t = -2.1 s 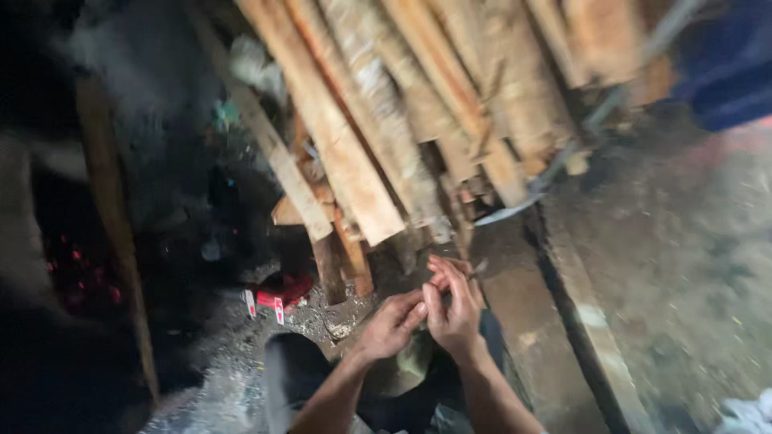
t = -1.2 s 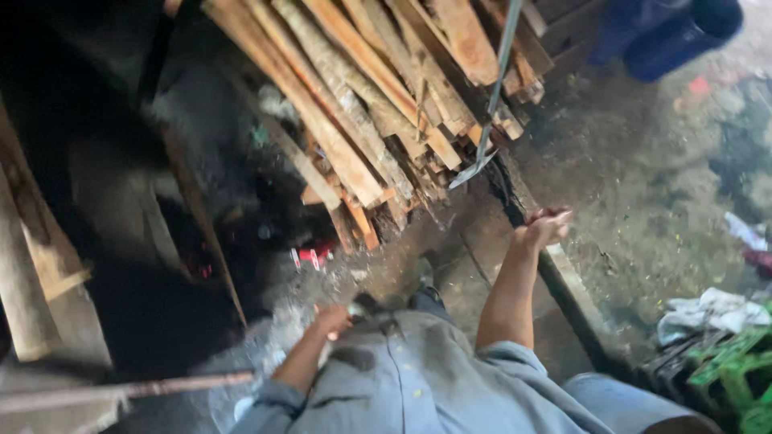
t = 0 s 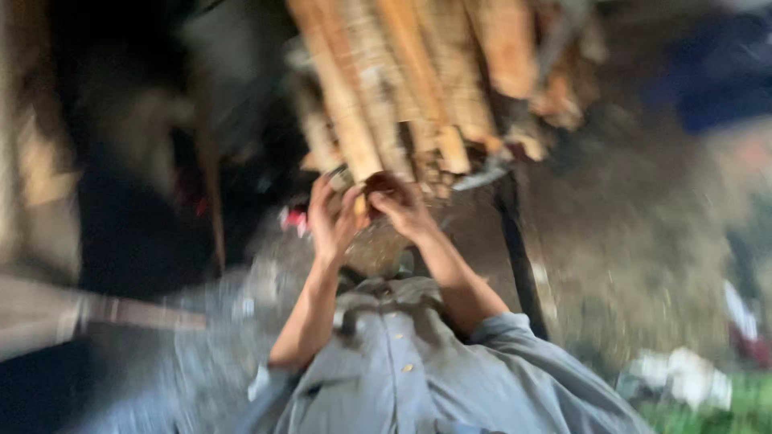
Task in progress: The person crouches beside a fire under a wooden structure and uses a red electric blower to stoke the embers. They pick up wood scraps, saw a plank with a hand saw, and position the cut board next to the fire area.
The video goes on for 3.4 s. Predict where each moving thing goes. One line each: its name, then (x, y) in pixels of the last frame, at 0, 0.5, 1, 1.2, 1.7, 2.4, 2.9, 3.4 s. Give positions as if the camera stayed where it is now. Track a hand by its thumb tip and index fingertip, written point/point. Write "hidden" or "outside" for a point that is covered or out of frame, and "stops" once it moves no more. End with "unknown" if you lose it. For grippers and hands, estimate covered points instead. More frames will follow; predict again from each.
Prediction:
power plug with thin black cord: (378, 184) (434, 231) hidden hidden hidden (392, 117) hidden hidden
left hand: (358, 189)/(349, 179) (333, 255)/(331, 239) (297, 259)/(289, 244) (289, 259)/(280, 245) (294, 261)/(283, 258) (256, 280)/(246, 273) (255, 260)/(248, 246) (276, 185)/(271, 174)
right hand: (377, 194)/(370, 184) (430, 237)/(430, 222) (415, 285)/(411, 286) (415, 268)/(410, 270) (373, 209)/(383, 209) (403, 142)/(407, 139) unknown

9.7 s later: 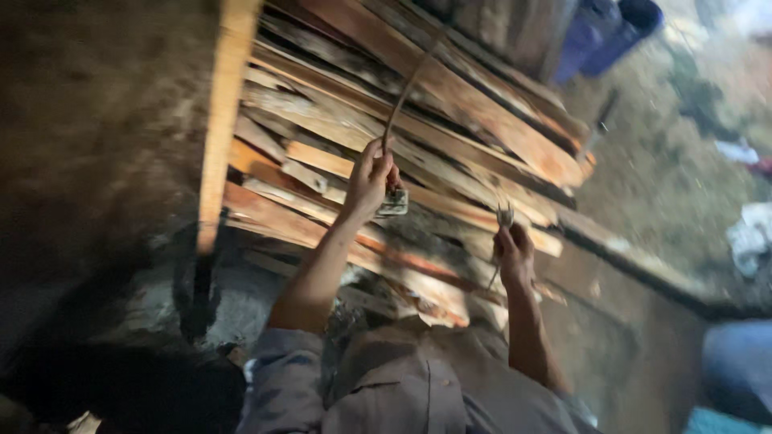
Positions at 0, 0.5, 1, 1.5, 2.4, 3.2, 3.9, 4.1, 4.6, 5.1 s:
power plug with thin black cord: (505, 218) (609, 231) (591, 191) (606, 224) (605, 260) (649, 176) (584, 103) (562, 111) hidden hidden
white double extension socket with cable: (392, 201) (476, 231) (545, 228) (555, 234) (564, 239) (626, 158) (577, 94) (567, 104) hidden hidden
left hand: (391, 154)/(394, 137) (440, 193)/(447, 183) (492, 197)/(502, 192) (523, 208)/(542, 193) (549, 217)/(560, 202) (625, 132)/(628, 123) (593, 46)/(593, 72) (544, 93)/(534, 108) (466, 311)/(456, 314) (494, 348)/(482, 343)
right hand: (502, 227)/(502, 235) (603, 241)/(600, 238) (588, 202)/(579, 199) (610, 239)/(605, 230) (618, 270)/(616, 280) (657, 203)/(646, 207) (621, 139)/(614, 137) (596, 159)/(597, 155) (604, 279)/(602, 280) (621, 255)/(615, 253)

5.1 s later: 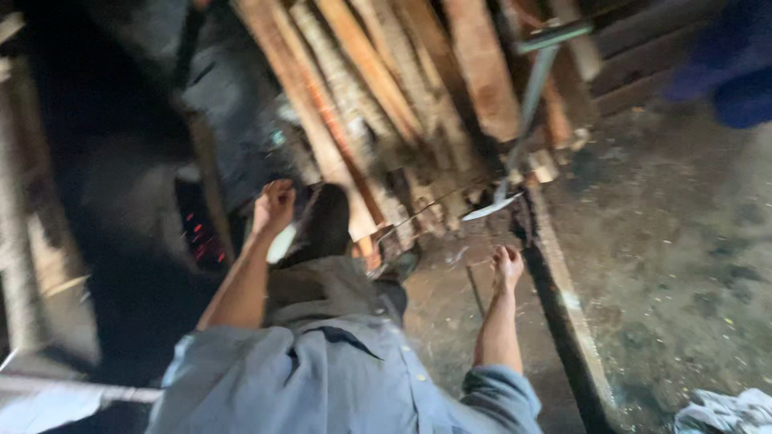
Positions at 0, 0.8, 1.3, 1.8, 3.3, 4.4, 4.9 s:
left hand: (295, 186)/(292, 178) (332, 427)/(330, 426) (362, 346)/(359, 342) (347, 309)/(336, 301) (357, 289)/(349, 283) (347, 309)/(337, 303) (348, 310)/(340, 304)
right hand: (499, 235)/(500, 233) (447, 320)/(445, 322) (338, 293)/(338, 292) (309, 277)/(318, 263) (331, 243)/(330, 240) (306, 248)/(310, 240) (307, 247)/(311, 240)

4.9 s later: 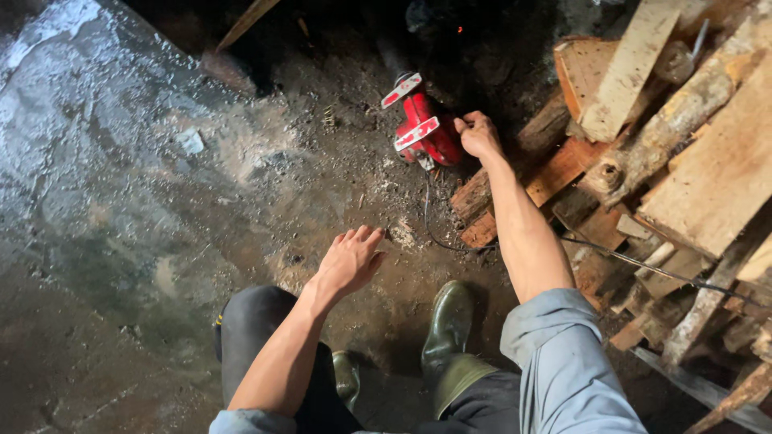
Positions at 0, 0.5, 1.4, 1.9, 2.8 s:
left hand: (382, 257)/(381, 233) (383, 257)/(381, 233) (386, 255)/(386, 231) (548, 105)/(558, 85) outside
right hand: (449, 108)/(460, 108) (453, 118)/(457, 107) (474, 100)/(472, 89) (720, 109)/outside (706, 171)/(744, 148)

